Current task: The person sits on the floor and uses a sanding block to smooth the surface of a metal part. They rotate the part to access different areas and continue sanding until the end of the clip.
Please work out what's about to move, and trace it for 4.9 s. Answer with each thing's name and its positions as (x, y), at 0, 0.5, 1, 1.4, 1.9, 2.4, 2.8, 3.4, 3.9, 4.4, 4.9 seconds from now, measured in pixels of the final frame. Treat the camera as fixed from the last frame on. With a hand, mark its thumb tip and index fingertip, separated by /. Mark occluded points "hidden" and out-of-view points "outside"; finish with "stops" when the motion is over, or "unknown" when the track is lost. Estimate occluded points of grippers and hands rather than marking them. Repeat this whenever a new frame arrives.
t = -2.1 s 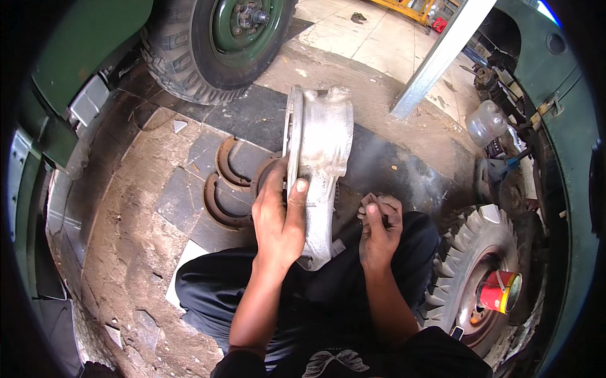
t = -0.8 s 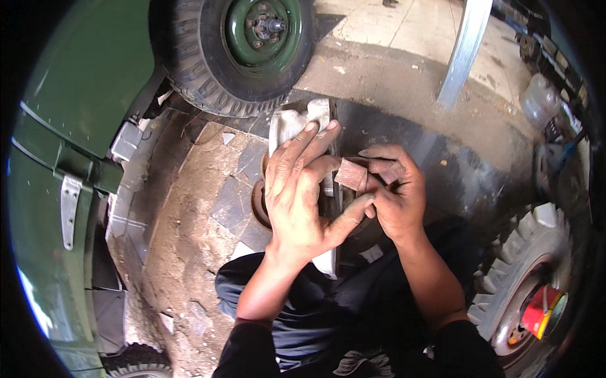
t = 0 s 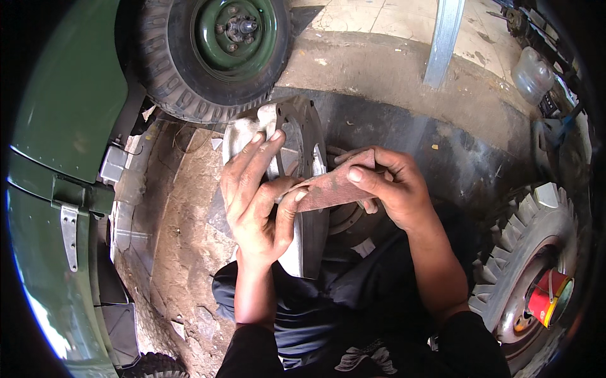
silver cast metal housing: (289, 175) (287, 179) (285, 178) (286, 179) (284, 181) (282, 179) (285, 181) (284, 182) (278, 182) (280, 183) (289, 183)
folded reddish-brown sandpaper: (333, 185) (329, 198) (340, 203) (339, 190) (328, 194) (323, 189) (327, 194) (333, 192) (329, 188) (330, 189) (352, 171)
left hand: (307, 189)/(293, 185) (300, 203)/(304, 184) (326, 217)/(313, 200) (319, 213)/(316, 198) (315, 211)/(316, 197) (318, 202)/(312, 187) (315, 205)/(313, 193) (326, 200)/(308, 193) (313, 196)/(306, 184) (316, 197)/(309, 189) (313, 197)/(231, 147)
right hand: (348, 172)/(338, 170) (385, 178)/(359, 195) (343, 208)/(334, 177) (345, 192)/(343, 160) (331, 212)/(329, 181) (319, 215)/(316, 180) (312, 208)/(316, 174) (325, 205)/(319, 188) (327, 198)/(320, 187) (325, 199)/(315, 190) (346, 177)/(341, 163)

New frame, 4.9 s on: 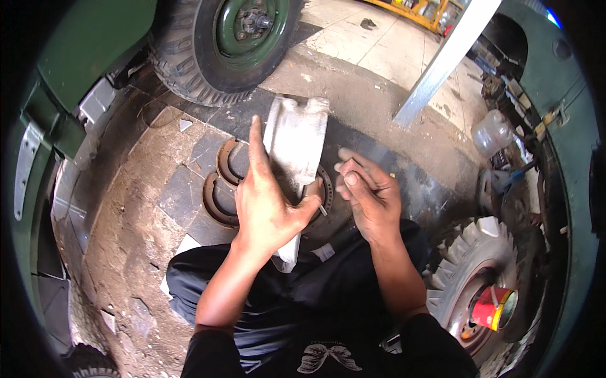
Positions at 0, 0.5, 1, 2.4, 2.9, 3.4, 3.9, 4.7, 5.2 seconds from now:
folded reddish-brown sandpaper: (350, 170) (319, 101) (311, 106) (316, 121) (321, 116) (315, 103) (307, 107) (327, 113) (301, 113)
left hand: (310, 186)/(251, 119) (325, 183)/(276, 138) (323, 185)/(276, 151) (331, 189)/(281, 158) (331, 193)/(285, 161) (328, 189)/(282, 159) (328, 188)/(279, 154) (327, 187)/(280, 158) (323, 185)/(277, 156)
right hand: (346, 174)/(340, 162) (327, 105)/(311, 92) (316, 111)/(305, 103) (322, 127)/(316, 119) (328, 122)/(321, 113) (317, 108)/(322, 100) (307, 114)/(316, 107) (327, 115)/(329, 103) (305, 116)/(301, 106)

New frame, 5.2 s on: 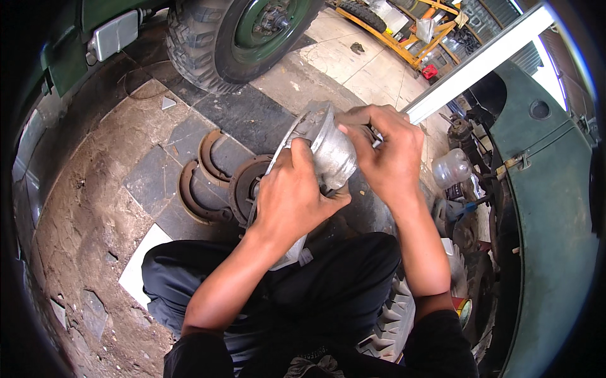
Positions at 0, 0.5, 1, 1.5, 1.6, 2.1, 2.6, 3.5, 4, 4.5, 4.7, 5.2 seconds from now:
folded reddish-brown sandpaper: (345, 123) (341, 162) (325, 168) (322, 164) (332, 157) (320, 167) (345, 161) (349, 192) (341, 182) (337, 179) (352, 181) (353, 182)
left hand: (335, 191)/(302, 155) (336, 192)/(302, 154) (338, 185)/(303, 150) (327, 188)/(301, 151) (326, 187)/(299, 153) (328, 190)/(299, 158) (325, 171)/(300, 144) (330, 159)/(310, 158) stops
right hand: (346, 126)/(348, 117) (354, 164)/(346, 159) (336, 170)/(328, 164) (329, 167)/(322, 153) (331, 165)/(328, 151) (322, 169)/(317, 160) (341, 162)/(345, 153) (336, 193)/(350, 194) (331, 184)/(346, 188) (329, 180)/(344, 186) (338, 185)/(351, 188) (342, 184)/(354, 190)

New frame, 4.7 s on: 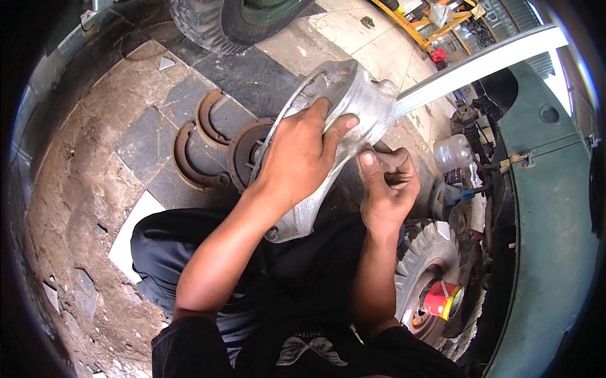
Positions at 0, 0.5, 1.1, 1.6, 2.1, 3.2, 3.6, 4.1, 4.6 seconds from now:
folded reddish-brown sandpaper: (371, 151) (371, 153) (371, 148) (362, 141) (353, 134) (355, 146) (367, 146) (373, 145) (356, 184)
left hand: (353, 122)/(325, 113) (355, 124)/(327, 111) (346, 113)/(329, 120) (343, 113)/(325, 126) (341, 110)/(326, 126) (341, 107)/(325, 124) (339, 106)/(324, 125) (332, 100)/(316, 121) (336, 107)/(313, 130)
right hand: (355, 155)/(369, 159) (360, 153)/(371, 162) (361, 145)/(372, 158) (352, 139)/(367, 153) (344, 133)/(363, 152) (343, 144)/(368, 160) (356, 142)/(373, 158) (372, 146)/(379, 156) (357, 181)/(362, 177)

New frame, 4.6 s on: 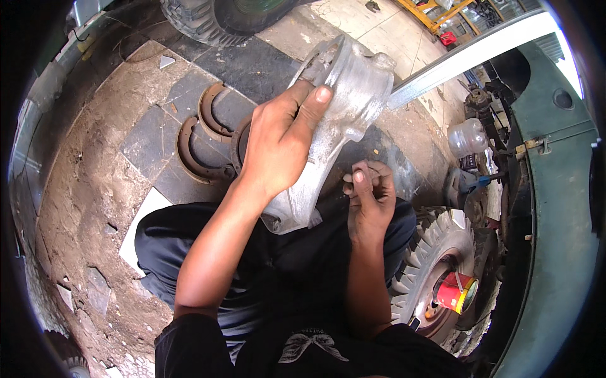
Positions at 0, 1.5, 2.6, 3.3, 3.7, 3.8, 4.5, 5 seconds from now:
folded reddish-brown sandpaper: (363, 171) (379, 140) (377, 142) (384, 174) (364, 135) (349, 135) (339, 127) (318, 147)
left hand: (329, 89)/(310, 115) (336, 90)/(317, 117) (333, 91)/(315, 114) (331, 93)/(314, 116) (334, 89)/(326, 117) stops
right hand: (363, 168)/(369, 164) (373, 140)/(378, 127) (372, 146)/(375, 129) (377, 173)/(378, 164) (367, 141)/(368, 128) (365, 146)/(356, 132) (340, 136)/(342, 114) (322, 156)/(319, 141)

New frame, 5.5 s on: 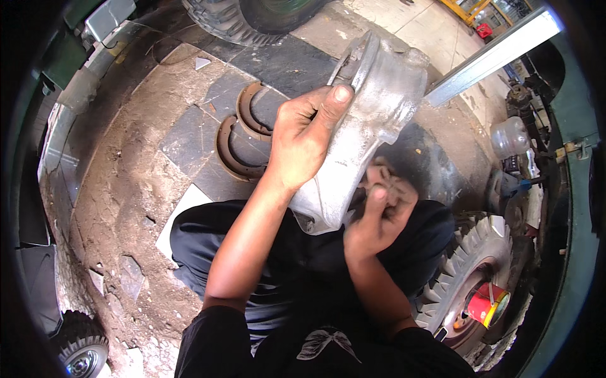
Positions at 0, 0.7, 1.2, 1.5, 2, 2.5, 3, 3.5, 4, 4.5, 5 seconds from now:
silver cast metal housing: (358, 127) (335, 113) (335, 114) (331, 114) (328, 111) (323, 112) (320, 110) (314, 110) (316, 107) (332, 118) (327, 114)
folded reddish-brown sandpaper: (379, 178) (332, 169) (349, 168) (352, 150) (350, 144) (348, 133) (347, 131) (337, 147) (327, 162) (360, 125) (348, 121)
left hand: (345, 86)/(353, 115) (317, 81)/(319, 98) (310, 105)/(307, 90) (302, 100)/(301, 87) (299, 99)/(304, 105) (294, 100)/(304, 113) (285, 101)/(296, 118) (279, 101)/(291, 113) (303, 117)/(272, 97) (336, 159)/(302, 106) (332, 151)/(299, 100)
right hand: (376, 188)/(388, 176) (327, 176)/(333, 160) (348, 174)/(354, 158) (349, 154)/(357, 140) (340, 141)/(352, 130) (337, 140)/(350, 129) (334, 136)/(345, 126) (327, 140)/(339, 135) (315, 160)/(324, 149) (364, 139)/(357, 118) (362, 135)/(350, 118)

